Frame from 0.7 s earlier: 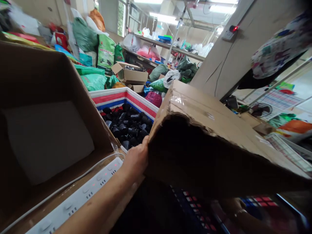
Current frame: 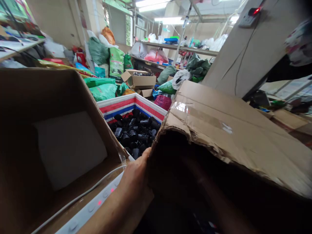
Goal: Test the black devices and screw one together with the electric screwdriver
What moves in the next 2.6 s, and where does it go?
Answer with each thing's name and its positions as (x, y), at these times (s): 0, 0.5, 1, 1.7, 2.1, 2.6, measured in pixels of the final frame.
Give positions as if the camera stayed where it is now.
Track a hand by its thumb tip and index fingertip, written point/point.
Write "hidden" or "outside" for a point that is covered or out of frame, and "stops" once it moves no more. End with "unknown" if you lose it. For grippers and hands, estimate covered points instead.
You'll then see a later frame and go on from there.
black cylindrical device with bracket and cord: hidden hidden (139, 216) (117, 209) (87, 206) (25, 204)
left hand: (150, 165)/(155, 151) (138, 180)/(143, 165) (140, 230)/(131, 188) outside outside unknown

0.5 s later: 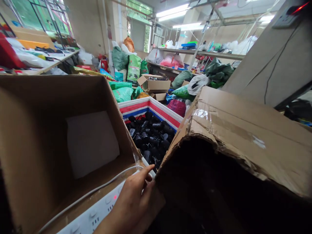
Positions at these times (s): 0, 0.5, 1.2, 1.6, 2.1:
black cylindrical device with bracket and cord: hidden (155, 218) (133, 206) (109, 197) (66, 184)
left hand: (154, 181)/(159, 167) (158, 231)/(148, 188) outside/(119, 230) outside/(68, 233) outside

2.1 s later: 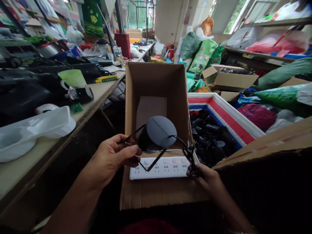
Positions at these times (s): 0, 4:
black cylindrical device with bracket and cord: (157, 135) (182, 187)
left hand: (140, 147)/(133, 143) (179, 208)/(178, 175)
right hand: (190, 172)/(190, 174) (188, 199)/(182, 176)

